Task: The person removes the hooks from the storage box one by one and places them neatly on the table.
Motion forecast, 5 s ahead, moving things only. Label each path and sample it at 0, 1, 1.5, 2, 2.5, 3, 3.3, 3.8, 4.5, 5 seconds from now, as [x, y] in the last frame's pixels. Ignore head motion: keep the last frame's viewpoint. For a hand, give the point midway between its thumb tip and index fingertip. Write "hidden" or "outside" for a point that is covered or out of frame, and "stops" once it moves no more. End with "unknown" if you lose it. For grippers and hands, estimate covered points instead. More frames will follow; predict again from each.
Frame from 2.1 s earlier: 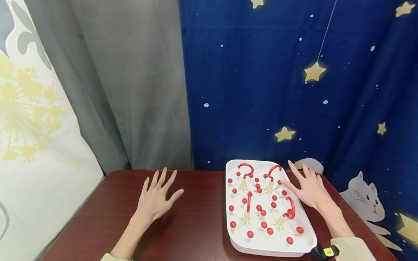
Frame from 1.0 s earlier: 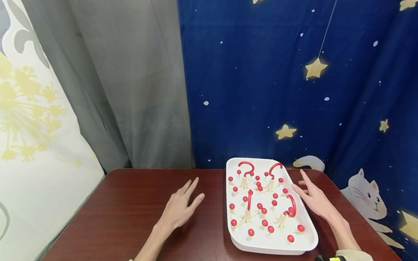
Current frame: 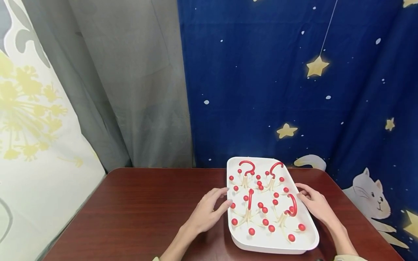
red and cream multi-prong hook: [249, 212] [249, 212] [245, 206] [239, 197] [225, 187] [214, 179] [206, 174] [200, 173] stops
left hand: [227, 195] [250, 204] [246, 198] [239, 188] [225, 177] [211, 169] [202, 166] [195, 165] [193, 165] [191, 164]
right hand: [293, 191] [293, 190] [288, 189] stops

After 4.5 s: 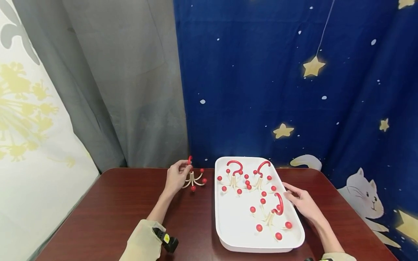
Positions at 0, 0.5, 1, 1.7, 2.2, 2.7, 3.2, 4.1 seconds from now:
left hand: [187, 165] [185, 164] [185, 162] [201, 160] [213, 161] [222, 162] [227, 164] [228, 161]

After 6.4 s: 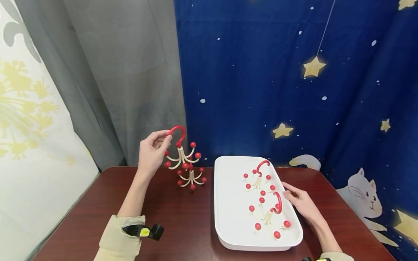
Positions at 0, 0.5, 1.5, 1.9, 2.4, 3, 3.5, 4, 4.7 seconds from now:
red and cream multi-prong hook: [180, 151] [166, 158] [155, 172] [154, 175] stops
left hand: [167, 135] [153, 142] [145, 161] [143, 164] [142, 164] [136, 159] [148, 157] [167, 159] [195, 164]

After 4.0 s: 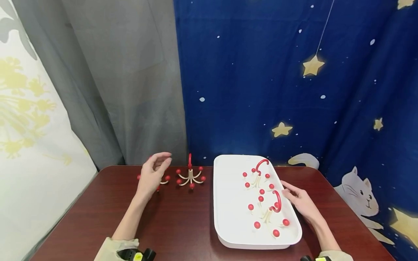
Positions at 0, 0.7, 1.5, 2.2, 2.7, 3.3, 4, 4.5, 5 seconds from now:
red and cream multi-prong hook: [269, 212] [269, 212] [269, 212] [269, 212] [268, 211] [268, 211] [264, 203] [247, 195] [229, 191]
left hand: [166, 157] [195, 162] [237, 178] [268, 190] [271, 194] [271, 201] [264, 191] [244, 182] [223, 178]

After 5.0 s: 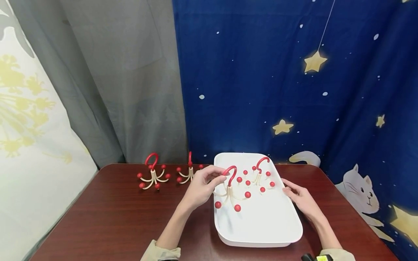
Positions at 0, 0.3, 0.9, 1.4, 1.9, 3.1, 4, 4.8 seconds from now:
red and cream multi-prong hook: [229, 190] [218, 187] [196, 187] [179, 188] [162, 191] [141, 200] [140, 207] [141, 207]
left hand: [223, 176] [210, 174] [185, 174] [166, 175] [148, 178] [124, 188] [123, 196] [121, 183]

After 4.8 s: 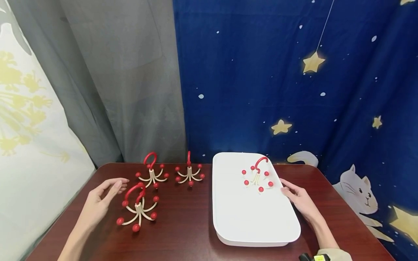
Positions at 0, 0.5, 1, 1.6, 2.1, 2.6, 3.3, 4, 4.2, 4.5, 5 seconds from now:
left hand: [119, 183] [121, 172] [131, 166] [158, 166] [185, 170] [206, 171] [226, 161] [243, 156] [246, 158] [250, 163] [255, 166]

